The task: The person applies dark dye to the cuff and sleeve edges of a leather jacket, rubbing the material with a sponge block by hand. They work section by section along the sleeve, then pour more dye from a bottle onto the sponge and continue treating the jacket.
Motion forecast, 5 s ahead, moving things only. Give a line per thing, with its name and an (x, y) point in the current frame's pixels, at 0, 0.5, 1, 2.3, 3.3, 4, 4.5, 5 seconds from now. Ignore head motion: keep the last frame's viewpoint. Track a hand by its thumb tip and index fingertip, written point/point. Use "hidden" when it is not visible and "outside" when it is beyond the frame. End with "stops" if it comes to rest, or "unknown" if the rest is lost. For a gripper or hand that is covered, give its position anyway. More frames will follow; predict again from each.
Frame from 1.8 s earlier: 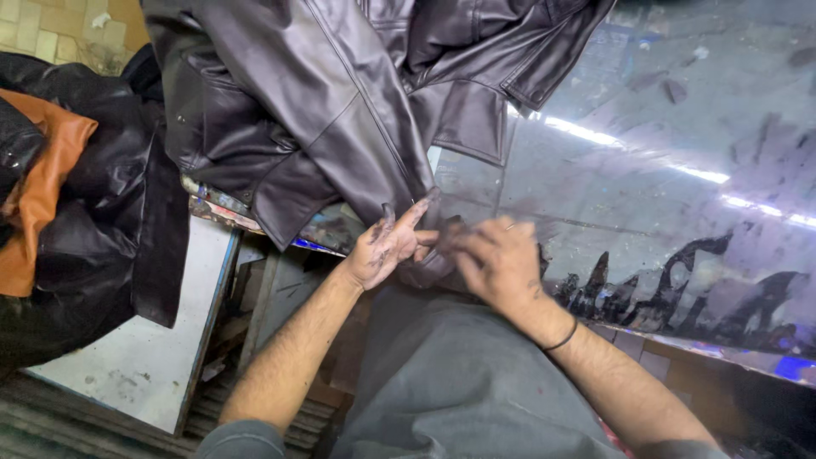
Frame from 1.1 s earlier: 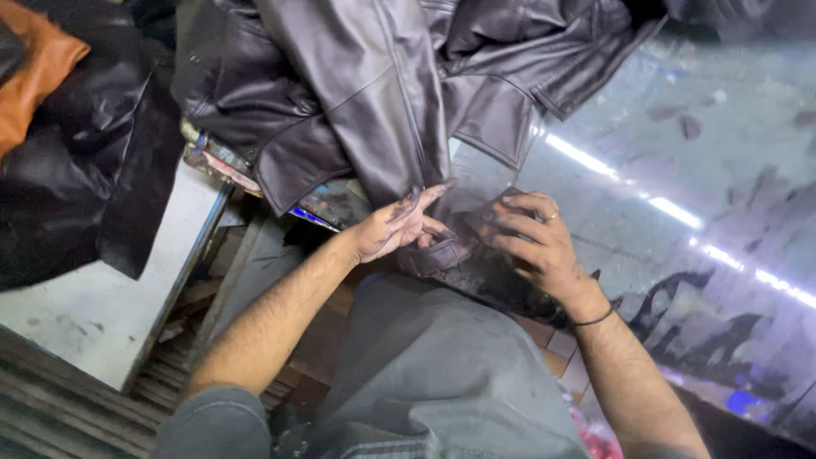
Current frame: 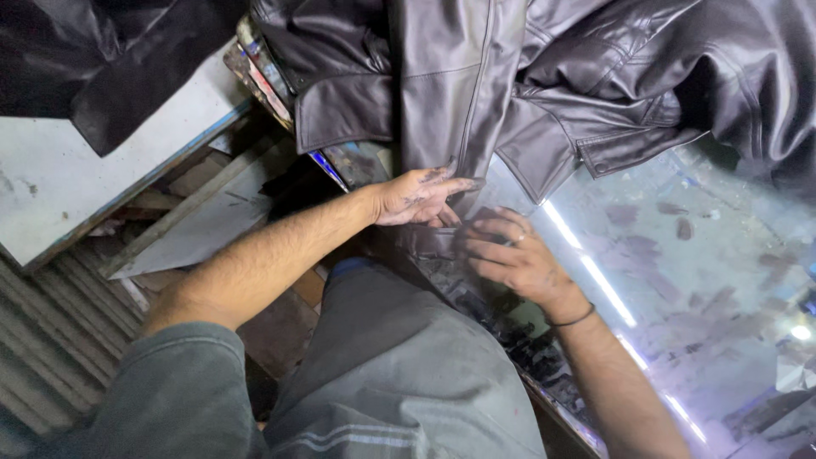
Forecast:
dark brown leather jacket: (523, 70) (535, 64) (530, 63) outside outside stops
dye-stained sponge block: (482, 232) (473, 227) (524, 223) outside outside stops
blue cloth rag: hidden hidden hidden outside (579, 303) (548, 261) (552, 240) (570, 285)
left hand: (452, 165)/(479, 188) (455, 166)/(485, 188) (492, 161)/(519, 185) (463, 235)/(480, 203) (568, 308)/(583, 297) (555, 244)/(567, 232) (541, 257)/(553, 250) (545, 278)/(563, 270)
right hand: (493, 272)/(478, 261) (485, 269)/(470, 256) (519, 256)/(510, 247) outside (627, 336)/(628, 336) (551, 303)/(567, 284) (568, 316)/(583, 300) (583, 322)/(595, 337)

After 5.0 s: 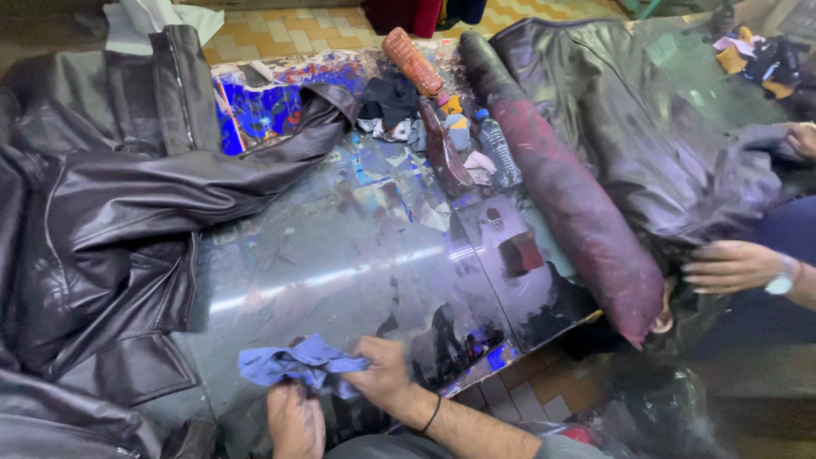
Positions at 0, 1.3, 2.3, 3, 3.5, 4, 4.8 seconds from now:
dark brown leather jacket: (96, 223) outside outside outside outside (85, 346) (125, 268)
dye-stained sponge block: (520, 255) (520, 255) (520, 255) (520, 255) (520, 255) (520, 255) (498, 292)
blue cloth rag: (303, 363) (379, 166) stops
left hand: (304, 369)/(306, 347) (338, 289)/(328, 268) (305, 390)/(297, 358) (316, 420)/(309, 402) (362, 426)/(377, 402) (366, 386)/(385, 362) (350, 368)/(335, 341)
right hand: (340, 364)/(357, 358) (352, 107)/(355, 75) (361, 366)/(354, 333) (399, 382)/(409, 360) (415, 366)/(436, 341) (502, 288)/(534, 266) (484, 304)/(497, 284)

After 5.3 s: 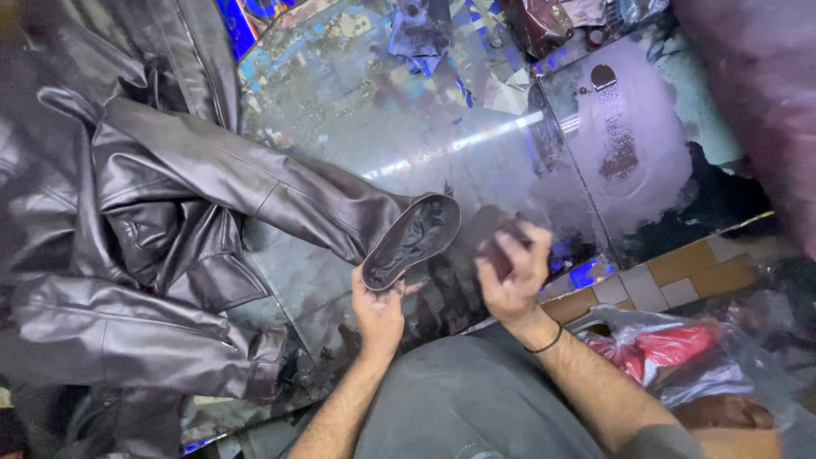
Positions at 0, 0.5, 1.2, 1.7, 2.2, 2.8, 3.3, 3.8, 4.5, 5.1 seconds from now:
dark brown leather jacket: (127, 217) (125, 201) (126, 214) (119, 239) (111, 251) (113, 239) (115, 229) (159, 255) (121, 250) (61, 307)
dye-stained sponge block: (495, 240) (490, 208) (482, 194) (436, 252) (432, 295) (474, 287) (465, 290) (610, 185) hidden hidden
left hand: (399, 281)/(381, 261) (397, 285)/(380, 267) (416, 283)/(398, 262) (419, 286)/(407, 271) (424, 287)/(409, 264) (422, 276)/(402, 257) (419, 273)/(398, 255) (396, 342)/(386, 329) (313, 365)/(284, 349) (256, 409)/(218, 410)
right hand: (478, 247)/(497, 230) (471, 224)/(484, 196) (461, 215)/(466, 184) (447, 270)/(432, 243) (447, 312)/(427, 295) (465, 294)/(468, 271) (461, 288)/(465, 270) (597, 191)/(642, 154) (338, 291)/(281, 273) (279, 369)/(261, 289)

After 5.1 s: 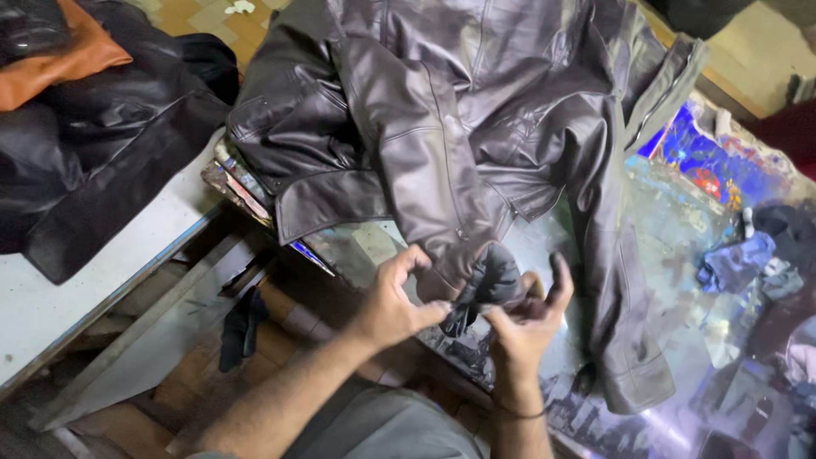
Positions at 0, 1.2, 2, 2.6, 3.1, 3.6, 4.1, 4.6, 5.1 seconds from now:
dark brown leather jacket: (478, 121) (472, 177) (475, 175) (465, 191) (456, 200) (442, 155) (447, 143) (438, 134) (425, 143)
dye-stained sponge block: hidden outside outside outside (714, 452) (540, 377) (511, 337) (475, 339) (496, 336)
left hand: (443, 308)/(429, 277) (418, 361)/(401, 371) (420, 352)/(387, 333) (391, 385)/(381, 346) (403, 331)/(421, 326) (447, 327)/(452, 299) (432, 323)/(433, 293) stops
right hand: (485, 307)/(554, 263) (468, 368)/(519, 372) (478, 351)/(525, 332) (581, 412)/(618, 397) (698, 454)/outside (512, 393)/(541, 378) (485, 345)/(513, 328) (450, 350)/(478, 331) (450, 357)/(472, 327)

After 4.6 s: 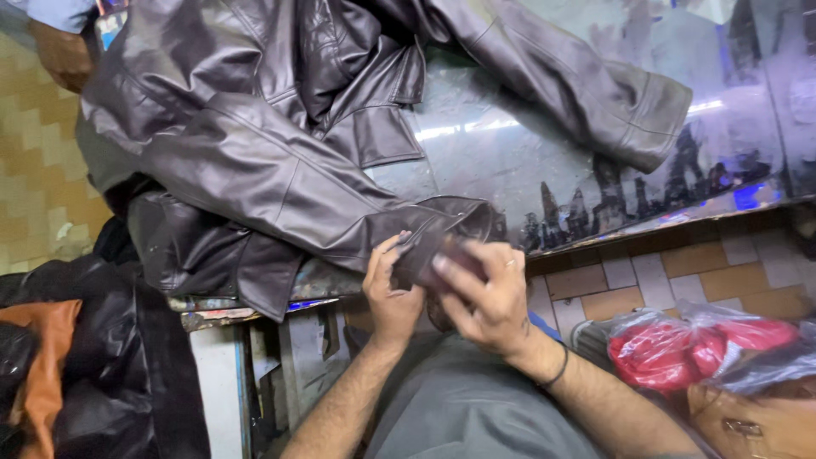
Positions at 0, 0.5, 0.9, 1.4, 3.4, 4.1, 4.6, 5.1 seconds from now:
dark brown leather jacket: (281, 121) (282, 137) (288, 129) (282, 126) (425, 23) stops
dye-stained sponge block: (446, 261) (462, 239) (456, 279) (498, 255) outside outside stops
blue cloth rag: outside outside outside outside outside outside outside (627, 82)
left hand: (426, 268)/(409, 243) (426, 266)/(407, 242) (419, 261)/(396, 239) (419, 263)/(389, 240) (405, 275)/(394, 250) unknown
right hand: (454, 275)/(453, 245) (459, 280)/(445, 247) (455, 296)/(459, 261) (469, 276)/(485, 244) (808, 111)/outside outside outside (720, 106)/(650, 72)

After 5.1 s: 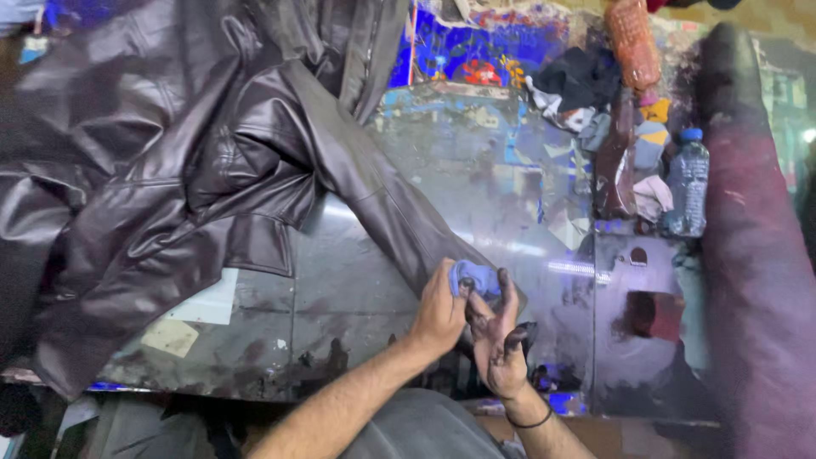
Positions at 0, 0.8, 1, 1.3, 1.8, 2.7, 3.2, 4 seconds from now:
dye-stained sponge block: (653, 315) (662, 275) (652, 275) (638, 315) (683, 342) (696, 347) (689, 337) (681, 339)
blue cloth rag: (474, 279) (527, 118) stops
bottle of dark brown dye: (616, 163) (617, 142) (619, 144) (631, 151) (615, 291) (585, 297) (581, 305) (585, 306)
left hand: (466, 279)/(460, 255) (641, 182)/(604, 129) (640, 182)/(597, 135) (632, 187)/(610, 139) (588, 304)/(627, 269) (559, 308)/(606, 285) (553, 313)/(597, 289) (560, 318)/(600, 288)
right hand: (525, 335)/(501, 273) (647, 269)/(667, 253) (634, 272)/(645, 256) (643, 316)/(648, 302) (698, 367)/(696, 339) (675, 361)/(715, 349) (672, 351)/(707, 339) (667, 355)/(702, 348)

